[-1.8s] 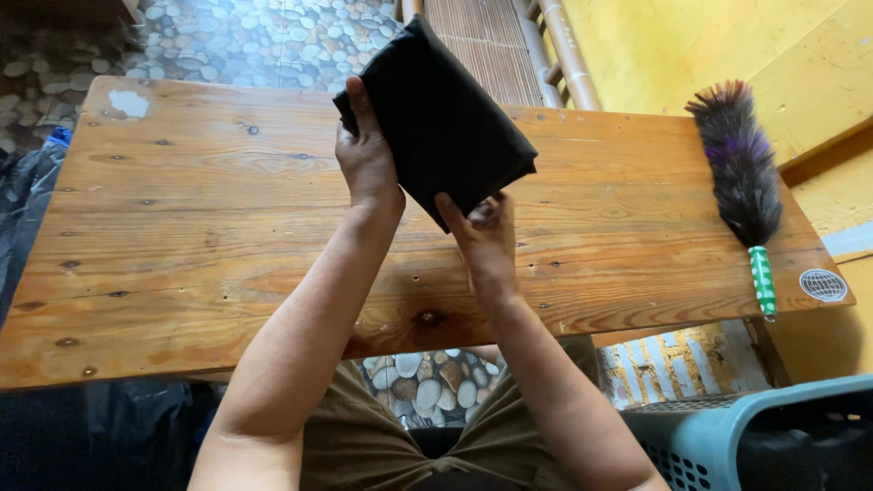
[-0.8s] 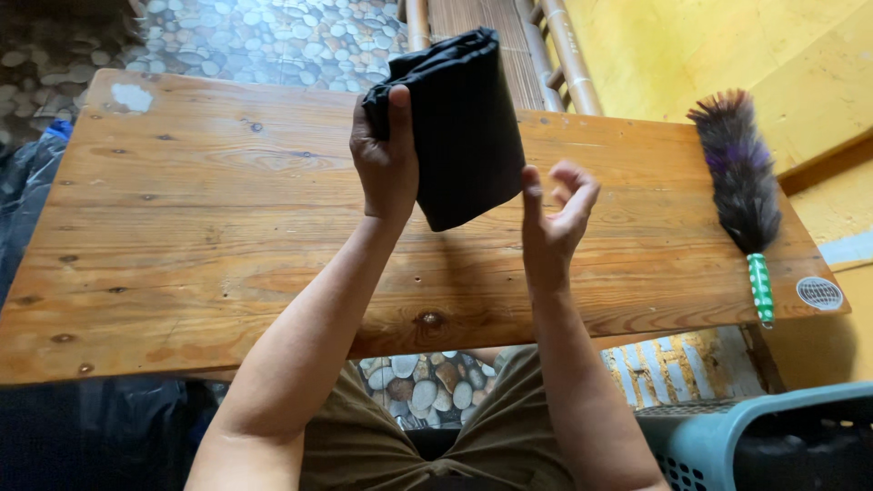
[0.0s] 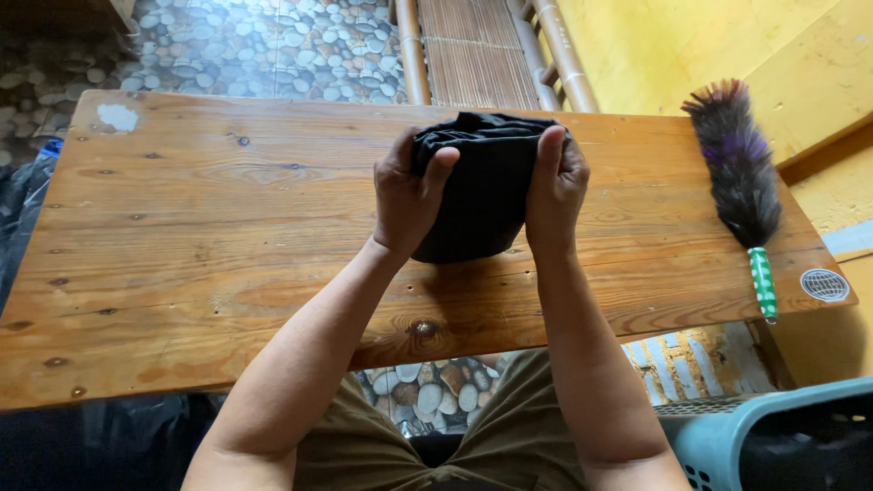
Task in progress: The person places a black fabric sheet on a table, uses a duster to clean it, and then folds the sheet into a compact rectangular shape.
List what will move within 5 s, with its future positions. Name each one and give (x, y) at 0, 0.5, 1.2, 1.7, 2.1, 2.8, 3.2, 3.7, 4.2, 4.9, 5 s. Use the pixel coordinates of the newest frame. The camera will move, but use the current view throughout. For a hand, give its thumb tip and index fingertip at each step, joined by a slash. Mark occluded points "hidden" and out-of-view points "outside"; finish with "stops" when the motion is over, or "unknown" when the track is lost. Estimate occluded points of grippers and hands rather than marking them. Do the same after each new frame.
folded black fabric sheet: (480, 184) (456, 201) (452, 194) (465, 194) (487, 175) (455, 234) (491, 174) (521, 169) (515, 176) (480, 219) (479, 220)
left hand: (454, 152)/(439, 159) (473, 190)/(447, 152) (468, 248)/(441, 193) (468, 240)/(454, 191) (471, 220)/(450, 189) (465, 224)/(439, 187) (489, 229)/(461, 157) (507, 232)/(480, 185) (481, 220)/(455, 211) (467, 197)/(434, 198) (463, 196)/(436, 199)
right hand: (555, 138)/(527, 141) (469, 167)/(480, 128) (466, 177)/(494, 165) (467, 145)/(492, 151) (537, 92)/(538, 136) (438, 177)/(450, 161) (544, 112)/(526, 155) (594, 120)/(542, 162) (582, 117)/(533, 159) (494, 156)/(506, 191) (495, 157)/(508, 193)

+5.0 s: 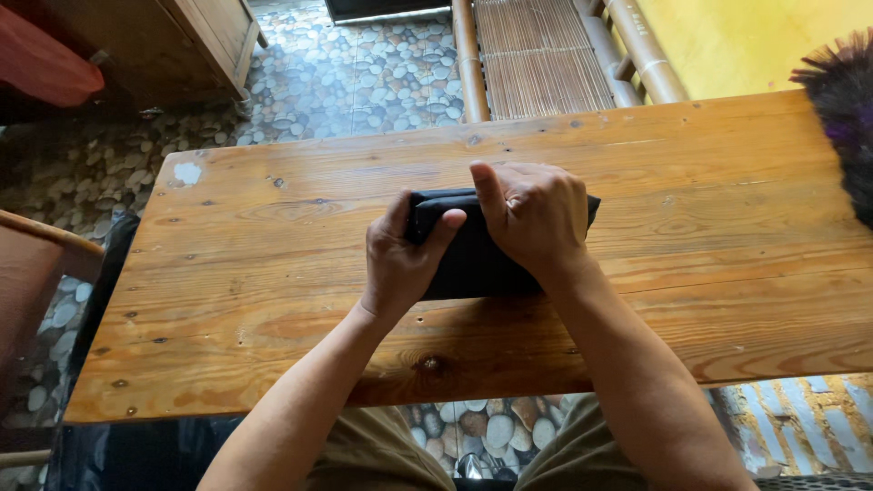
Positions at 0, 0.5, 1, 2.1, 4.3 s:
folded black fabric sheet: (477, 248) (476, 254) (475, 250) (466, 268) hidden
left hand: (461, 222)/(433, 227) (459, 216)/(456, 213) (440, 206)/(438, 225) (427, 192)/(451, 212) (122, 458)/(52, 456)
right hand: (480, 177)/(510, 216) (478, 180)/(510, 219) (490, 173)/(525, 212) (448, 190)/(480, 213) unknown

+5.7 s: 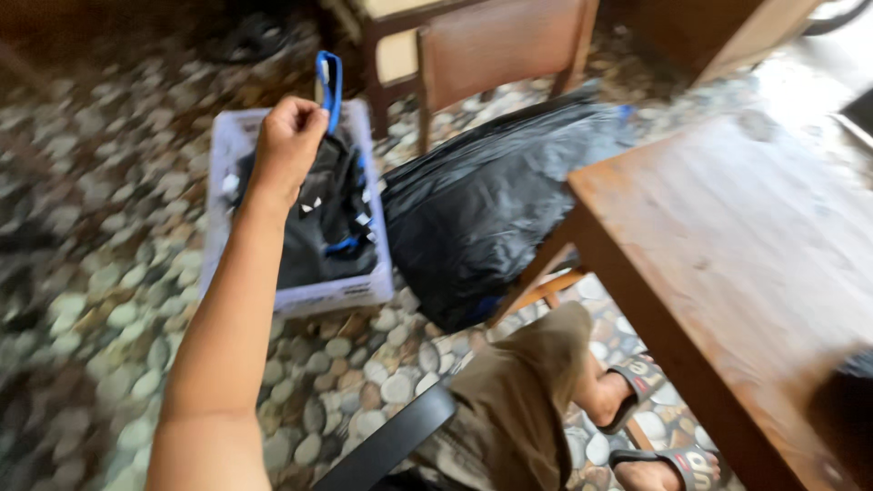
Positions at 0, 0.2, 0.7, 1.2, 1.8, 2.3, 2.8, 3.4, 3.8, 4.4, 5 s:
black pouch with blue zipper: (325, 143) (518, 102) outside outside outside outside outside outside outside outside outside
left hand: (329, 117)/(328, 117) (502, 108)/(497, 109) outside/(859, 392) outside outside outside outside outside outside outside outside

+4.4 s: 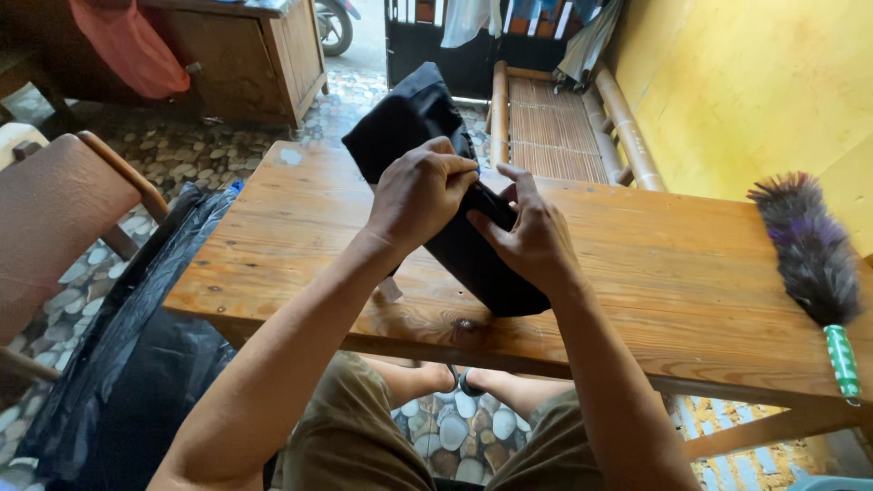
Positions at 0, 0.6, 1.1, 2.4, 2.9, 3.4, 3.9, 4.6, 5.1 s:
folded black fabric sheet: (488, 256) (493, 288) (485, 276) hidden hidden hidden hidden (523, 232) (522, 238)
black pouch with blue zipper: (409, 134) (402, 139) (464, 139) (502, 222) (505, 251) (500, 257) (477, 222) (512, 267) (512, 276)
left hand: (476, 182)/(481, 176) (498, 217)/(492, 219) (456, 233)/(445, 207) (481, 301)/(456, 264) (478, 299)/(465, 250) (478, 306)/(457, 271) (481, 258)/(464, 250) (498, 279)/(480, 242) (505, 257)/(508, 236)
right hand: (474, 226)/(496, 172) (484, 226)/(489, 184) (529, 219)/(540, 203) (529, 288)/(540, 263) (529, 319)/(528, 263) (501, 309)/(513, 289) (521, 263)/(545, 231) (536, 275)/(544, 240) (533, 269)/(528, 229)

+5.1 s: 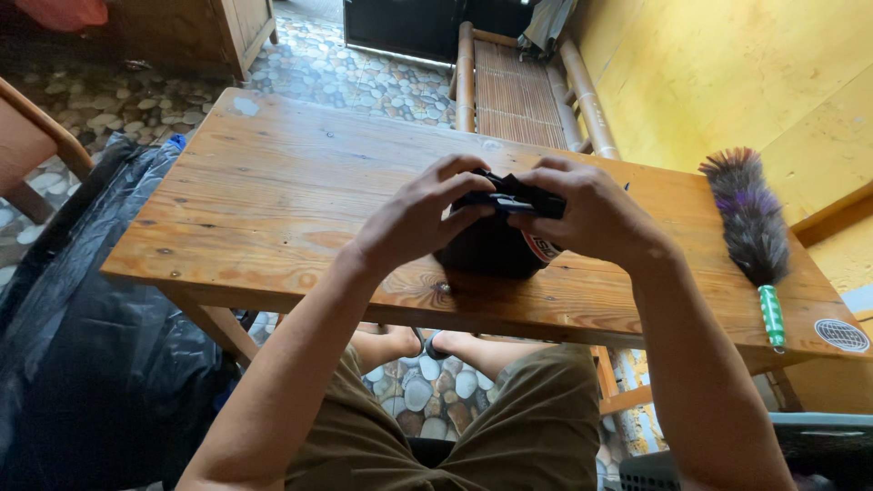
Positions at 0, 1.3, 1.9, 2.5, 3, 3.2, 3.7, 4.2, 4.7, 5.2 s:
black pouch with blue zipper: (496, 237) (496, 226) (497, 224) (495, 225) (492, 225) (494, 223) (504, 222) (504, 221) (506, 227) (507, 228)
left hand: (490, 219)/(494, 196) (490, 195)/(476, 195) (489, 193)/(476, 194) (486, 200)/(490, 179) (481, 198)/(479, 184) (485, 191)/(479, 191) (482, 189)/(476, 195) (483, 193)/(476, 194) (513, 208)/(513, 174) (519, 223)/(515, 198)
right hand: (517, 231)/(513, 189) (518, 227)/(527, 198) (507, 226)/(516, 186) (509, 230)/(517, 205) (509, 229)/(515, 202) (516, 228)/(518, 196) (543, 202)/(552, 198) (545, 199)/(556, 193) (546, 196)/(547, 185) (546, 197)/(547, 187)

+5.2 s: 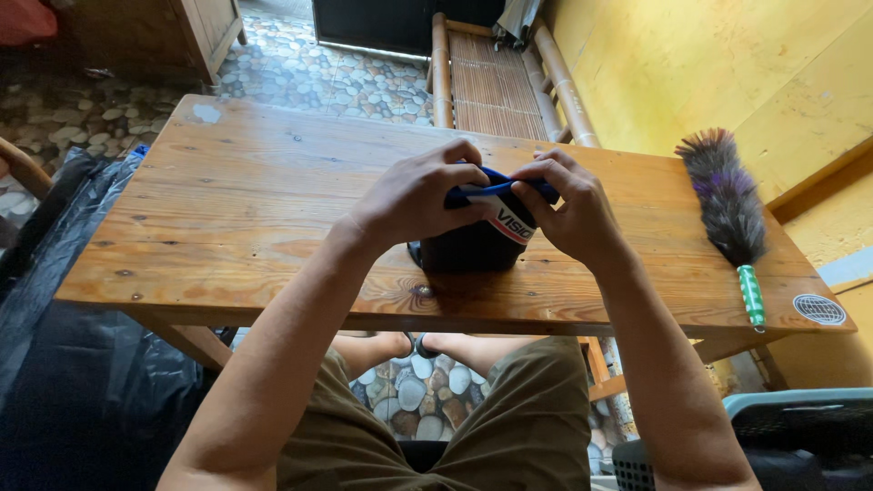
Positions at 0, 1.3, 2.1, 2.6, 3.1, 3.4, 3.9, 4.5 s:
black pouch with blue zipper: (480, 226) (472, 227) (465, 223) stops
left hand: (491, 222)/(486, 195) (475, 210)/(466, 195) (443, 213)/(440, 185) (445, 204)/(437, 195) (444, 201)/(438, 192) (447, 204)/(448, 188) (452, 198)/(444, 194) (450, 200)/(447, 159)
right hand: (518, 192)/(518, 182) (498, 201)/(505, 193) (488, 212)/(489, 189) (487, 210)/(486, 189) (471, 203)/(467, 179) stops

